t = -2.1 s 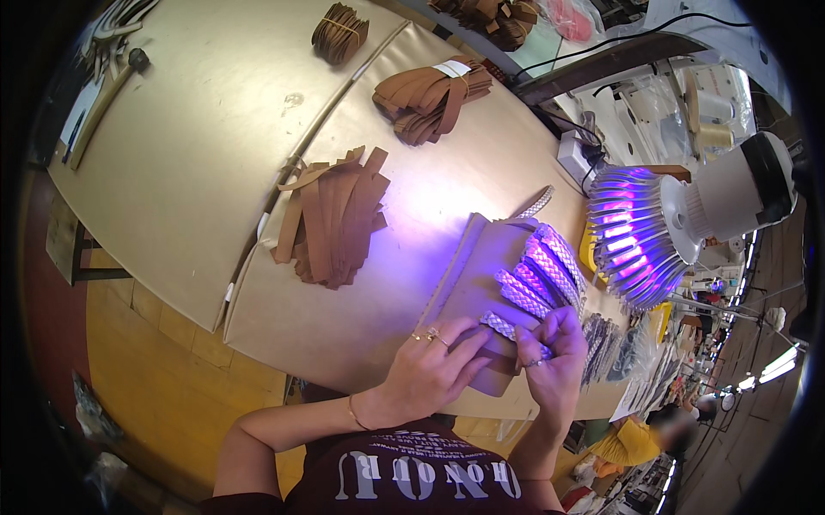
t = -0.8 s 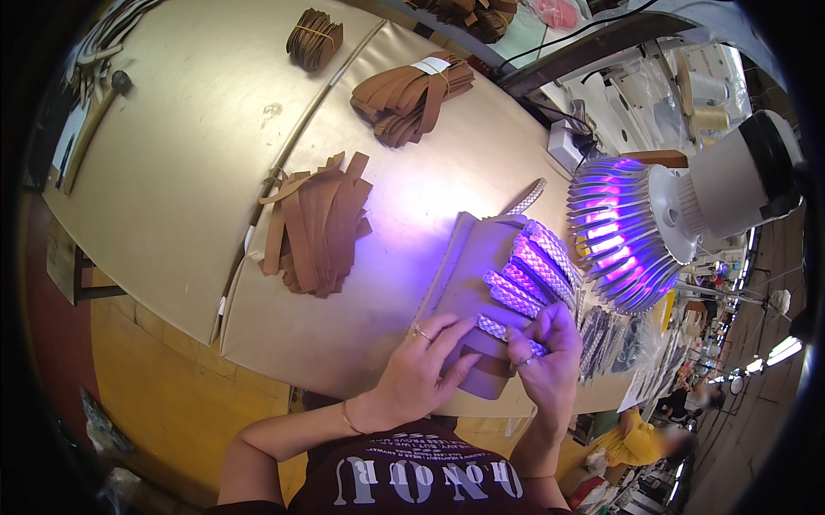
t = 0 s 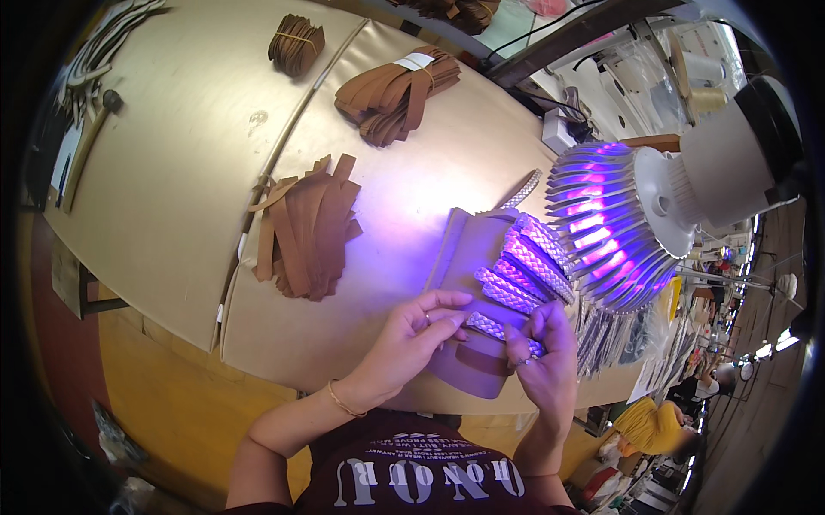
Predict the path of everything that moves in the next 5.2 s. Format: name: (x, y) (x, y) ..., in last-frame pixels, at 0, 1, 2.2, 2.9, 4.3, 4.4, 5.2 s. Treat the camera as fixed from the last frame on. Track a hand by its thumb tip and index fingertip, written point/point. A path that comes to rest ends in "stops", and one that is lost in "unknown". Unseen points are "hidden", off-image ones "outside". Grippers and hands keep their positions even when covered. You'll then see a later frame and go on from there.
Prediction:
silver braided strip: (500, 331) (502, 336) (473, 317) (460, 314) (499, 260) (499, 260) hidden
silver braided strip: hidden hidden (562, 363) (562, 363) (562, 363) (562, 363) (544, 363)
left hand: (458, 317)/(473, 302) (477, 385)/(482, 336) (445, 368)/(458, 324) unknown
right hand: (506, 328)/(527, 337) (506, 335)/(526, 334) (528, 328)/(517, 331) (504, 320)/(495, 328) (536, 297)/(535, 308) (522, 325)/(527, 325) (524, 358)/(535, 352)

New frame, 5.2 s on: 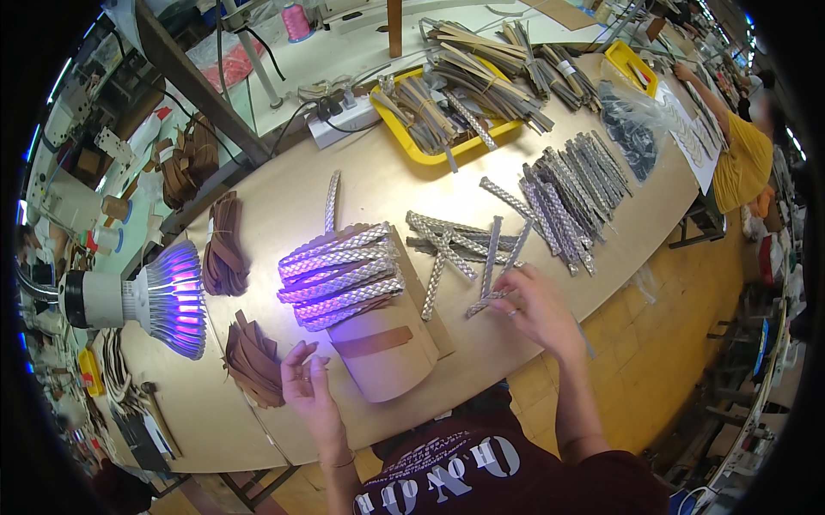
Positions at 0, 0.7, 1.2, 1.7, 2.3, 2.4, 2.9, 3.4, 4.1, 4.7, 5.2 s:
silver braided strip: (490, 301) (486, 296) (504, 310) (417, 361) (372, 362) (366, 362) (320, 349) (293, 345) (287, 355) (294, 375) (300, 401)
left hand: (318, 360)/(307, 344) (401, 394)/(399, 380) (489, 351)/(466, 292) (364, 368)/(354, 343) (374, 404)/(393, 402) (370, 402)/(390, 398) (314, 376)/(347, 379) (365, 388)/(363, 367) (311, 356)/(301, 323) (321, 373)/(328, 349) (340, 393)/(343, 369)
right hand: (491, 302)/(499, 287) (513, 304)/(515, 302) (522, 321)/(532, 306) (484, 375)/(493, 297) (396, 340)/(384, 309) (393, 336)/(382, 308) (372, 319)/(364, 307) (336, 338)/(335, 335) (351, 354)/(331, 326) (364, 397)/(329, 367) (356, 368)/(343, 358)

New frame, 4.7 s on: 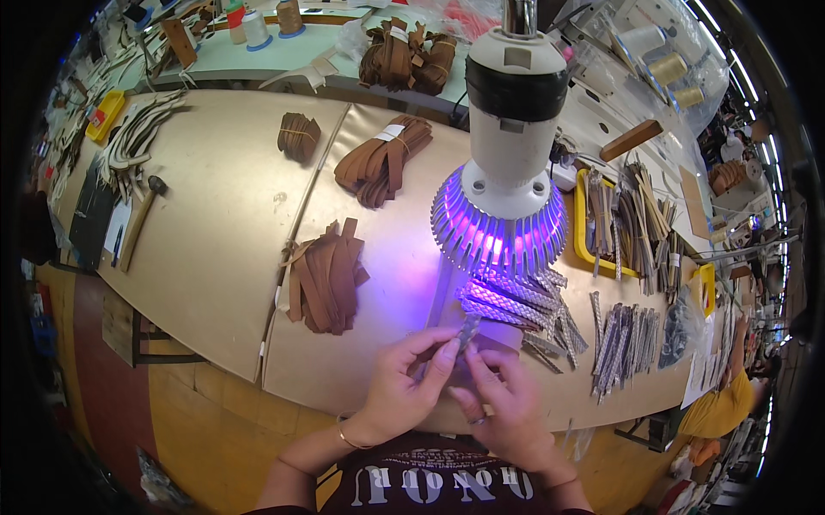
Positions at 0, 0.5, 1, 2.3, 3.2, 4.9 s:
silver braided strip: (464, 340) (461, 367) (478, 370) (475, 372) (447, 360) (462, 373)
left hand: (454, 348)/(467, 331) (466, 376)/(478, 358) (466, 384)/(485, 362) (467, 384)/(473, 372) (453, 364)/(459, 349) (468, 377)/(477, 355)
right hand: (457, 388)/(466, 348) (495, 364)/(504, 352) (499, 371)/(504, 363) (493, 377)/(492, 367) (479, 364)/(503, 343) (492, 364)/(501, 358)

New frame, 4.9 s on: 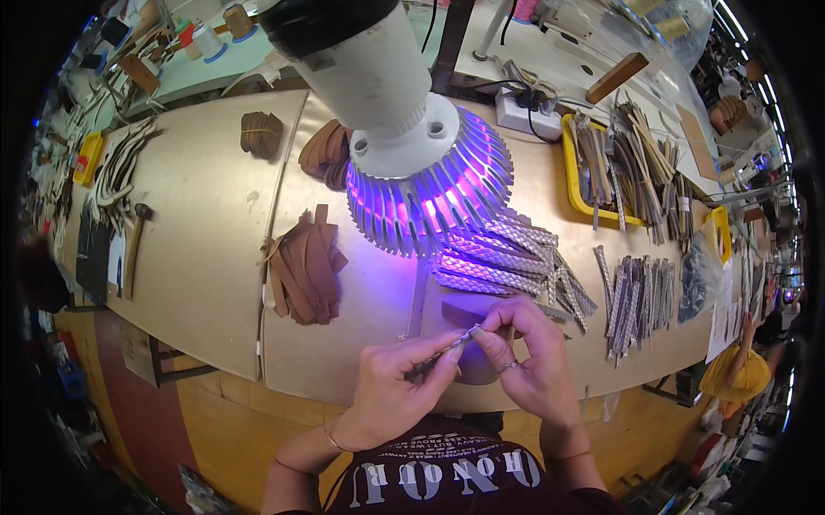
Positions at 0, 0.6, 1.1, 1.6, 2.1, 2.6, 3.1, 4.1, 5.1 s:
silver braided strip: (445, 349) (435, 374) (472, 352) (506, 329) (494, 317) (486, 319) (489, 320) (494, 319) (496, 320)
left hand: (453, 352)/(460, 327) (446, 377)/(458, 361) (483, 429)/(493, 427) (419, 328)/(426, 307) (454, 347)/(457, 322) (464, 353)/(465, 321) (467, 357)/(467, 323) (444, 326)/(455, 299) (464, 359)/(466, 328)
right hand: (478, 336)/(487, 329) (469, 358)/(468, 352) (527, 424)/(502, 347) (516, 340)/(523, 339) (501, 320)/(512, 330) (480, 326)/(495, 338) (490, 320)/(500, 334) (499, 324)/(514, 337) (503, 318)/(512, 320)

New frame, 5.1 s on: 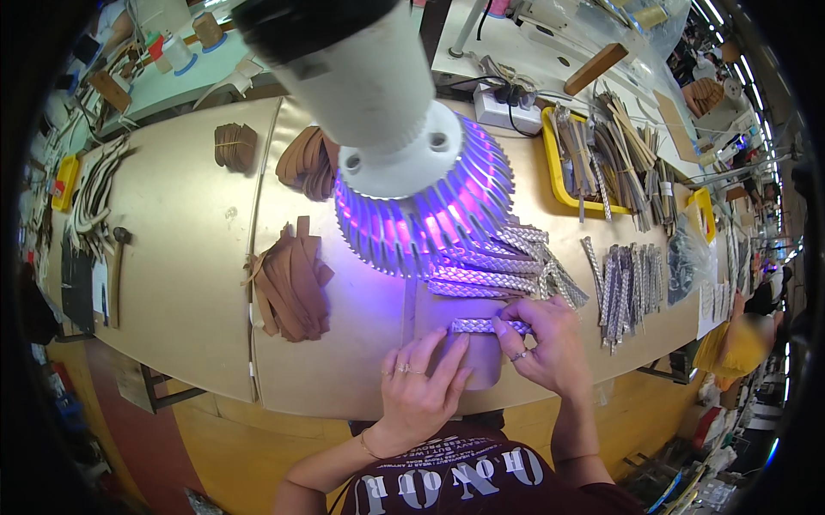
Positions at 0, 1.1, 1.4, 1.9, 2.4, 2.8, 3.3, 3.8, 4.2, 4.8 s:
silver braided strip: (491, 327) (494, 330) (494, 329) (494, 328) (494, 328) (495, 327) (494, 327) (495, 331) (491, 334) (473, 332)
left hand: (461, 368)/(462, 337) (474, 367)/(467, 336) (475, 367)/(469, 336) (475, 367)/(468, 336) (474, 368)/(469, 337) (474, 367)/(468, 336) (474, 367)/(468, 336) (468, 368)/(459, 327) (459, 369)/(450, 327) (438, 369)/(432, 327)

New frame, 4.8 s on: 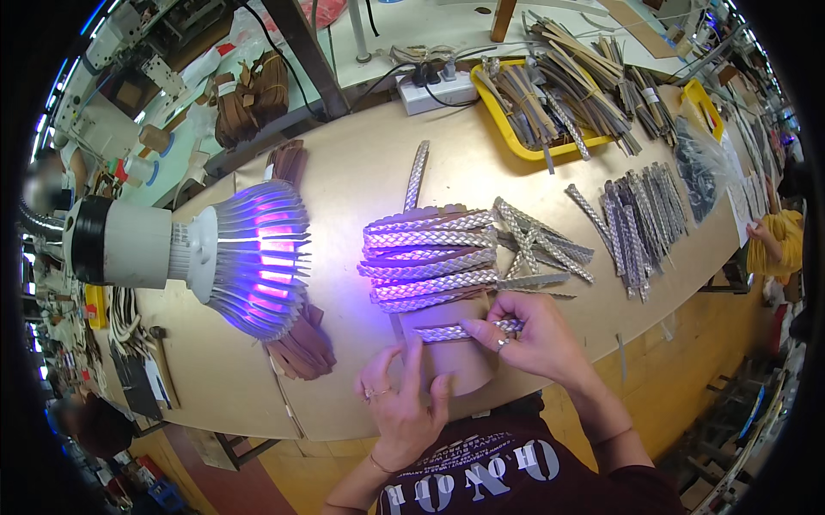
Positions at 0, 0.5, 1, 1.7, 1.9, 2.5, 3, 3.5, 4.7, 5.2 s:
silver braided strip: (464, 331) (466, 336) (459, 338) (454, 339) (449, 339) (438, 335) (416, 265) (420, 254) hidden hidden
brown leather strip: hidden hidden hidden hidden hidden hidden hidden hidden (377, 377) (460, 323)
left hand: (436, 376)/(411, 340) (457, 384)/(439, 348) (459, 387)/(438, 348) (446, 385)/(425, 347) (445, 384)/(425, 346) (438, 380)/(423, 342) (436, 373)/(387, 345) (383, 350)/(357, 325) (376, 376)/(378, 370) (390, 364)/(391, 341)
right hand: (466, 330)/(488, 329) (467, 335)/(494, 330) (477, 326)/(496, 328) (483, 315)/(490, 330) (479, 314)/(484, 328) (468, 307)/(477, 313) (485, 247)/(488, 262) (512, 238)/(518, 253) (405, 394)/(403, 354) (484, 318)/(497, 319)

